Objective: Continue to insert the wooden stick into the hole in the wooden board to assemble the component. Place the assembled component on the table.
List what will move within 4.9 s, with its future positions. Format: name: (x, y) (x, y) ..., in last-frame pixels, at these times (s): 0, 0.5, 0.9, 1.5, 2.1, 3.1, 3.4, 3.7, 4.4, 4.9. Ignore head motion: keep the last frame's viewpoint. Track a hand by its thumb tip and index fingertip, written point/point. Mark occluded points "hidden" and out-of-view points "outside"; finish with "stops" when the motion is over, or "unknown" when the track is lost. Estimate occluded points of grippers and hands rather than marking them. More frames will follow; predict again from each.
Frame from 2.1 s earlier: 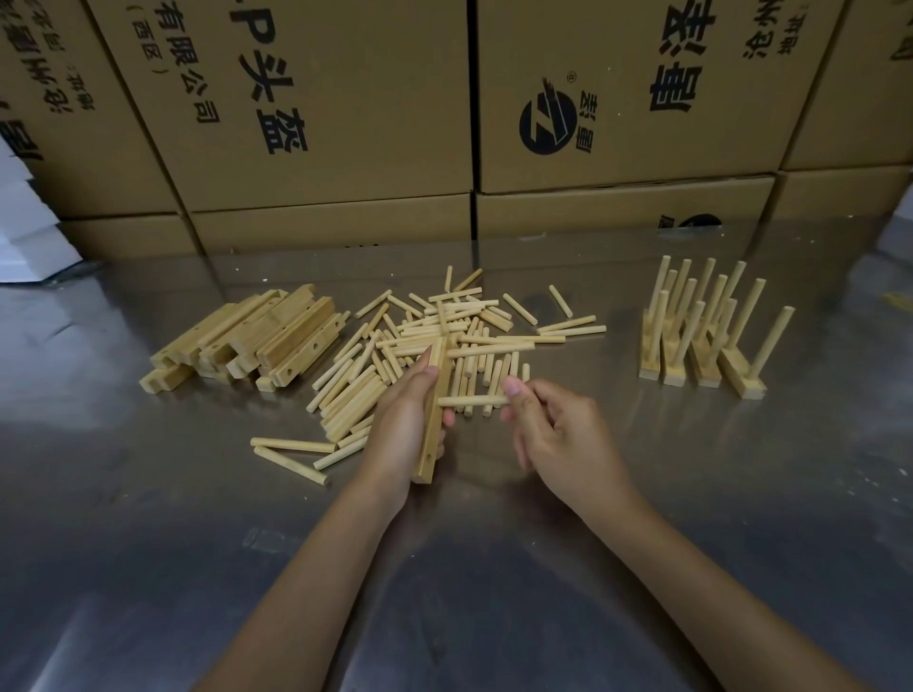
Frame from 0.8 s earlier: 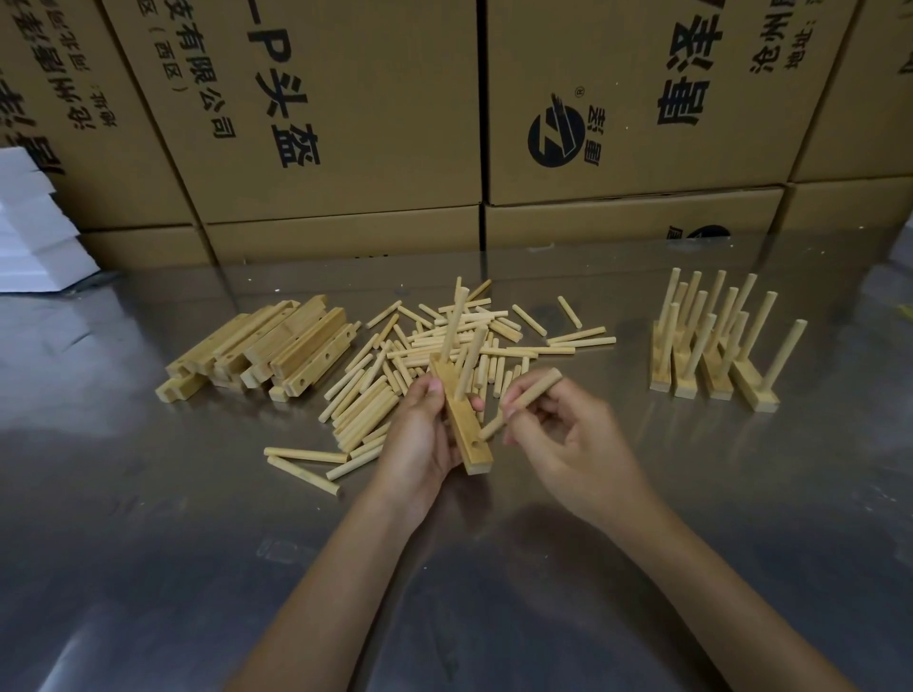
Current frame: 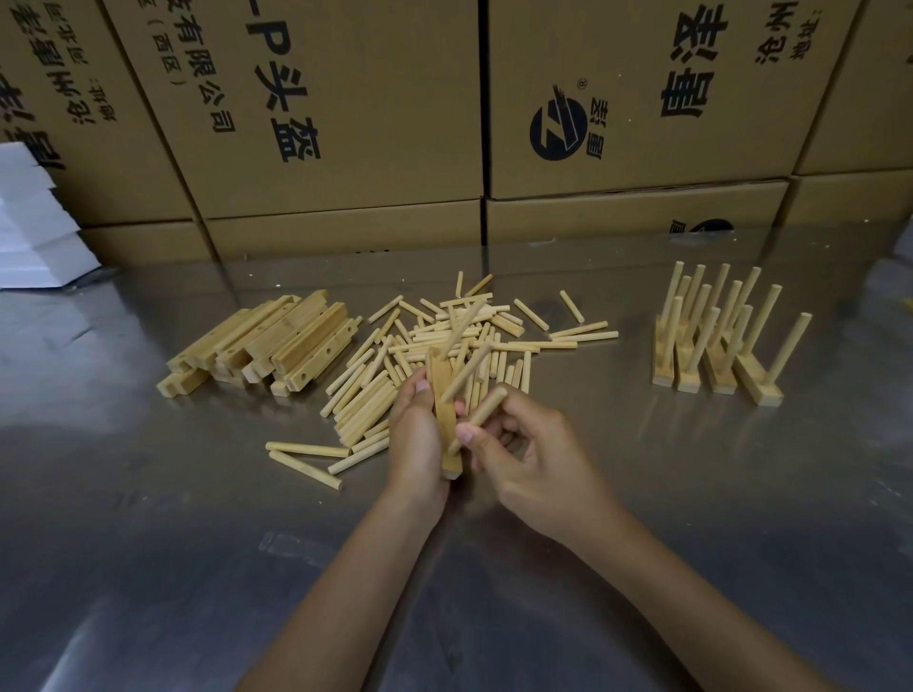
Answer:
wooden board with three holes: (444, 414) (440, 413) (449, 396) (631, 372) (664, 360) stops
thin wooden stick: (461, 328) (444, 324) (435, 310) (638, 305) (671, 298) stops
thin wooden stick: (466, 371) (454, 366) (460, 352) (640, 330) (672, 322) stops
thin wooden stick: (479, 417) (469, 411) (490, 398) (645, 361) (675, 350) stops
wooden board with three holes: (322, 354) (322, 354) (322, 354) (322, 354) (322, 354) (338, 358) (335, 360) (330, 348) (463, 435) (434, 426)
thin wooden stick: hidden hidden hidden hidden hidden (526, 377) (526, 377) (526, 377) (526, 377) (548, 377)
left hand: (425, 385)/(443, 364) (422, 391)/(436, 367) (417, 375)/(424, 351) (440, 379)/(445, 360) (445, 394)/(453, 368) (320, 384)/(307, 385) (321, 386)/(306, 386) (301, 378)/(315, 389) (485, 360)/(507, 384) (433, 359)/(461, 382)
right hand: (457, 429)/(461, 431) (445, 423)/(460, 426) (461, 442)/(487, 448) (623, 397)/(641, 424) (649, 378)/(673, 407) (575, 390)/(610, 440) (574, 392)/(611, 442) (576, 391)/(610, 442) (489, 399)/(489, 440) (518, 420)/(507, 387)

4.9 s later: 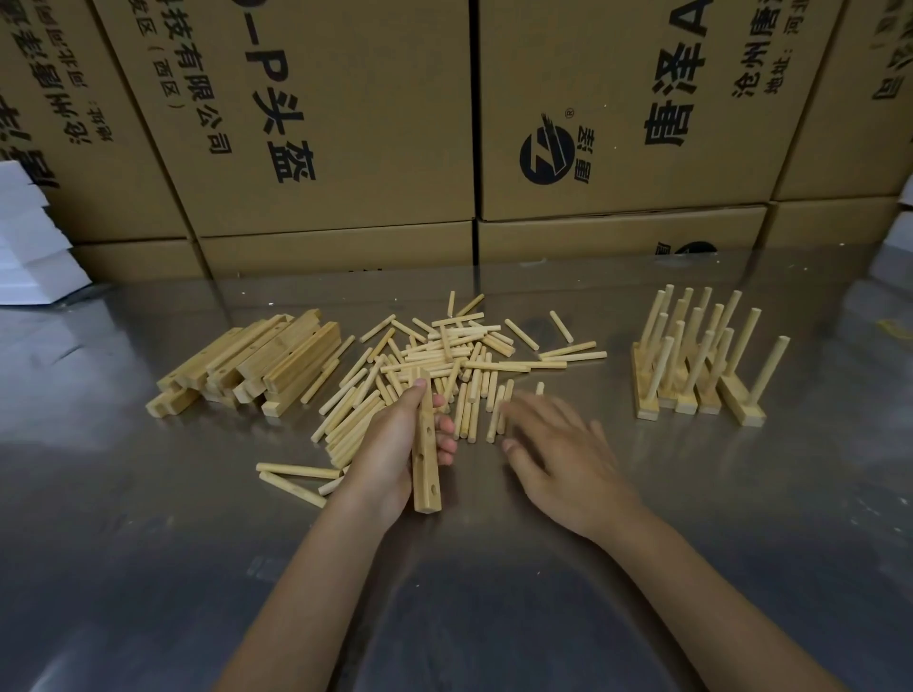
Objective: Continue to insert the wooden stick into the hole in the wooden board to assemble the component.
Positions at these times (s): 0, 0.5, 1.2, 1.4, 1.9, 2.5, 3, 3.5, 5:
wooden board with three holes: (425, 447) (424, 447) (436, 452) (434, 456) (436, 463) (435, 457) (422, 446) (423, 443) (447, 439)
thin wooden stick: (495, 414) (504, 420) (499, 402) (507, 404) (506, 415) (506, 410) (473, 372) (472, 370) (505, 385)
thin wooden stick: (505, 407) (517, 399) (518, 394) (518, 394) (518, 394) (518, 394) (527, 423) (476, 431) (500, 430)
thin wooden stick: (538, 398) (573, 399) (581, 402) stops
left hand: (424, 380)/(452, 402) (424, 379)/(454, 402) (460, 388)/(480, 411) (459, 389)/(483, 397) (466, 398)/(486, 392) (461, 392)/(482, 393) (424, 384)/(444, 392) (427, 388)/(453, 415) (450, 393)/(462, 383)
right hand: (508, 440)/(498, 408) (502, 447)/(516, 443) (527, 425)/(510, 411) (535, 420)/(517, 407) (529, 423)/(516, 425) (517, 411)/(509, 419) (547, 430)/(552, 438) (501, 442)/(477, 429) (498, 415)/(496, 422)

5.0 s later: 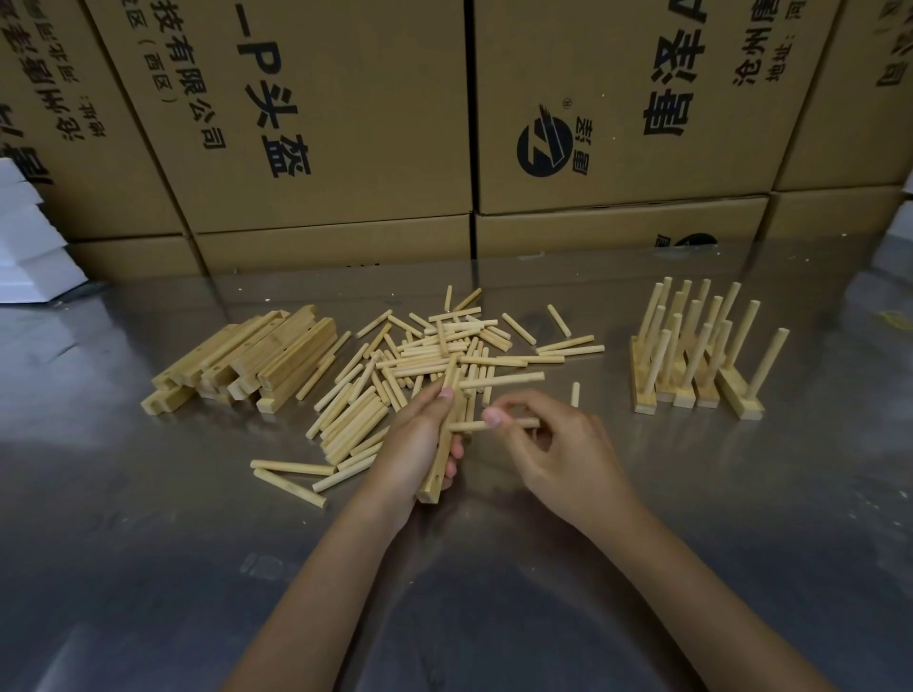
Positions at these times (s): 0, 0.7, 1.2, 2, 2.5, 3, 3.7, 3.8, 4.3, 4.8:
wooden board with three holes: (442, 435) (425, 434) (417, 428) (431, 431) (434, 431) (431, 427) (437, 400) (445, 397) (594, 389) (644, 381)
thin wooden stick: (501, 380) (461, 360) (431, 343) (462, 352) (466, 352) (451, 352) (432, 320) (437, 318) (582, 325) (640, 318)
thin wooden stick: (494, 425) (465, 395) (433, 373) (469, 393) (473, 395) (467, 387) (466, 359) (476, 357) (597, 347) (654, 344)
thin wooden stick: (575, 398) (558, 414) (525, 421) (480, 450) (478, 448) (478, 434) (508, 402) (520, 399) (614, 375) (667, 372)
left hand: (444, 388)/(457, 378) (421, 393)/(439, 391) (411, 388)/(444, 402) (419, 387)/(453, 399) (421, 386)/(449, 393) (413, 386)/(440, 392) (414, 373)/(422, 358) (424, 375)/(430, 356) (465, 400)/(464, 378) (387, 387)/(403, 372)
right hand: (492, 410)/(490, 418) (579, 416)/(576, 419) (509, 430)/(509, 424) (467, 457)/(472, 457) (459, 444)/(479, 462) (459, 430)/(467, 443) (469, 444)/(485, 449) (479, 439)/(493, 443) (598, 416)/(612, 432) (646, 405)/(670, 425)

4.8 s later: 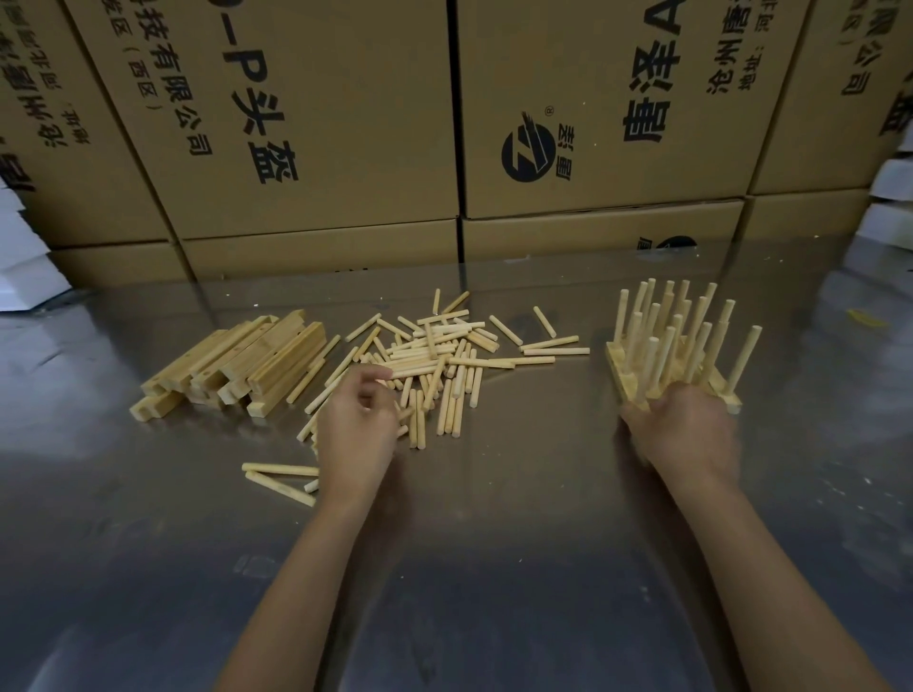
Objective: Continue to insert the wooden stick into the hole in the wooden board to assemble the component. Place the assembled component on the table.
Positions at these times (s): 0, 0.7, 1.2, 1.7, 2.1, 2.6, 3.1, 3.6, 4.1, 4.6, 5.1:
wooden board with three holes: (287, 358) (289, 367) (303, 351) (490, 374) (362, 416) (363, 422) (387, 435) (390, 440) (392, 439) (364, 424) (363, 427)
thin wooden stick: hidden hidden hidden hidden (460, 374) (410, 367) (453, 382) (467, 387) (468, 392) (420, 353) (419, 355)
left hand: (376, 388)/(392, 373) (281, 403)/(273, 393) (294, 379)/(274, 377) (457, 369)/(463, 366) (352, 361)/(384, 368) (374, 362)/(390, 358) (413, 372)/(423, 352) (419, 376)/(432, 362) (422, 383)/(436, 364) (377, 371)/(394, 374) (377, 372)/(392, 374)
right hand: (628, 402)/(652, 420) (550, 418)/(583, 458) (543, 409)/(569, 452) (497, 384)/(482, 411) (445, 370)/(442, 389) (425, 379)/(419, 375) (462, 387)/(447, 384) (453, 380)/(453, 378) (456, 382)/(458, 399) (435, 426)/(439, 411) (451, 427)/(463, 424)

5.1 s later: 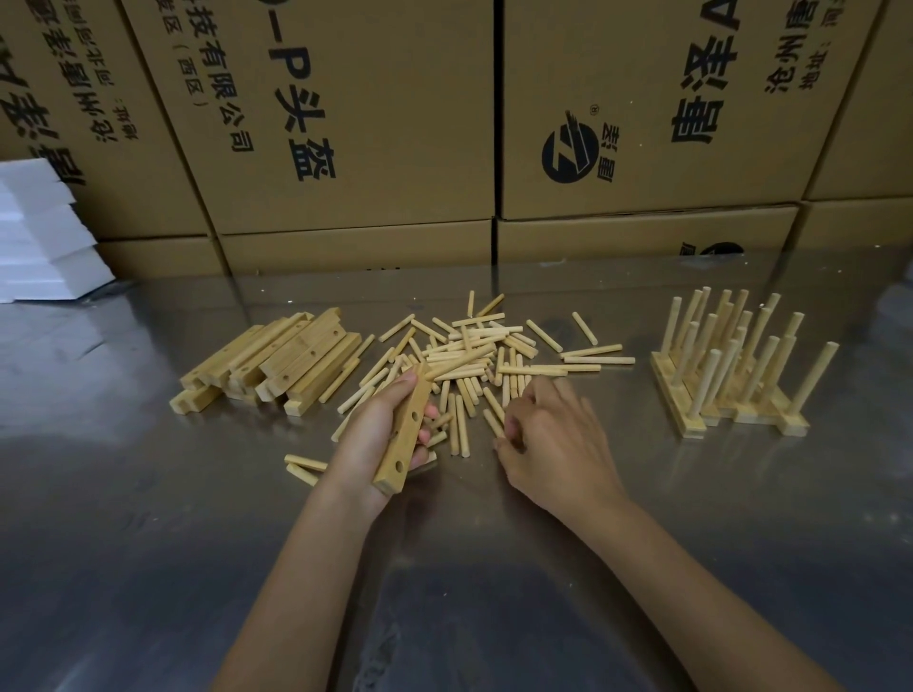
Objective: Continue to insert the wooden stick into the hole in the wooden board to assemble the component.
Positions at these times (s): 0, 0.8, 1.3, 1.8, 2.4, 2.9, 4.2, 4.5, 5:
wooden board with three holes: (404, 432) (428, 441) (427, 439) (399, 426) (398, 425) (393, 423) (394, 424) (406, 422) (562, 364)
thin wooden stick: (461, 360) (493, 380) (496, 380) (438, 351) (433, 350) (424, 347) (422, 337) (419, 341) (557, 301)
thin wooden stick: (495, 427) (476, 426) (477, 427) (438, 384) (433, 384) (427, 383) (414, 371) (426, 373) (573, 320)
thin wooden stick: hidden hidden hidden (503, 416) (504, 415) (446, 438) (402, 420) (432, 414) (589, 342)
thin wooden stick: hidden hidden hidden hidden hidden hidden (529, 424) (547, 427) (547, 427)
left hand: (419, 375)/(433, 378) (442, 382)/(453, 366) (444, 380)/(455, 365) (405, 376)/(425, 373) (400, 377)/(422, 377) (389, 374)/(407, 364) (397, 379)/(419, 373) (390, 383)/(422, 387) (436, 385)/(426, 368)
right hand: (493, 436)/(505, 433) (477, 427)/(457, 428) (470, 435)/(466, 432) (523, 375)/(516, 375) (518, 422)/(517, 418) (471, 432)/(454, 434) (538, 428)/(548, 436) (401, 456)/(447, 480) (559, 387)/(583, 420)

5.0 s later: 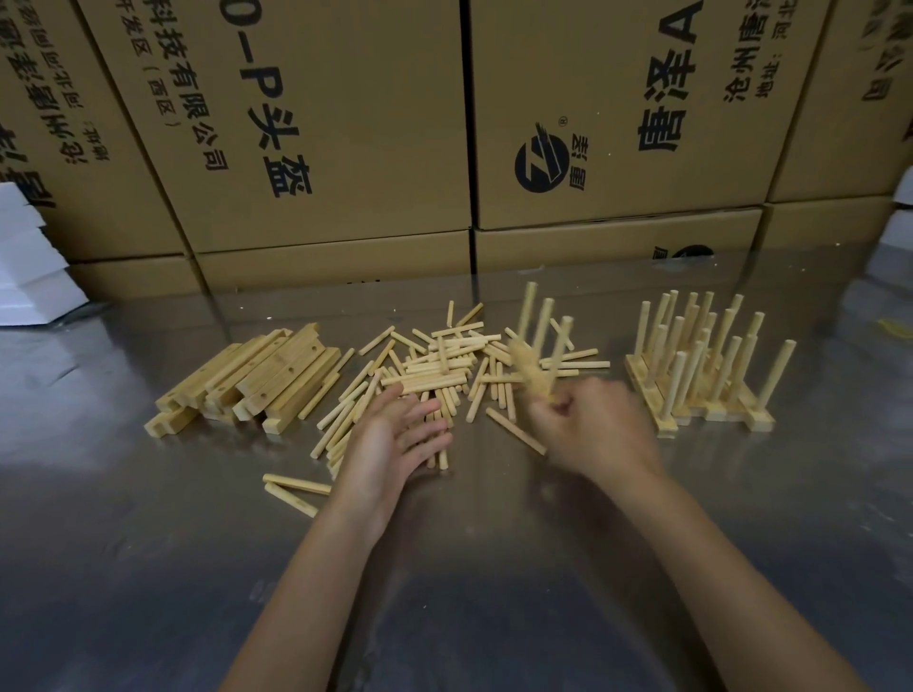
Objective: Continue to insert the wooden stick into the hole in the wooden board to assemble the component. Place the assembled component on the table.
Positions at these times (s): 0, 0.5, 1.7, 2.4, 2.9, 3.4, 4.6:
wooden board with three holes: (534, 372) (625, 398) (647, 392) stops
thin wooden stick: (526, 311) (633, 341) (634, 329) stops
thin wooden stick: (542, 328) (639, 364) (654, 351) stops
thin wooden stick: (559, 350) (647, 387) (676, 379) stops
wooden board with three holes: (284, 371) (284, 371) (284, 372) (298, 387) (313, 389) (513, 368) (452, 447)
wooden board with three holes: (302, 390) (302, 390) (302, 390) (341, 395) stops
thin wooden stick: hidden hidden (388, 501) (388, 501) (388, 501) (388, 501) (520, 404)
left hand: (412, 397)/(403, 380) (404, 395)/(413, 382) (290, 422)/(257, 389) (332, 414)/(296, 412) (314, 395)/(300, 397) (487, 411)/(472, 394) (470, 376)/(498, 397)
right hand: (533, 394)/(558, 425) (623, 430)/(637, 435) (536, 430)/(557, 453) (540, 433)/(562, 458) (540, 434)/(563, 457) (502, 371)/(485, 388) (496, 408)/(499, 402)

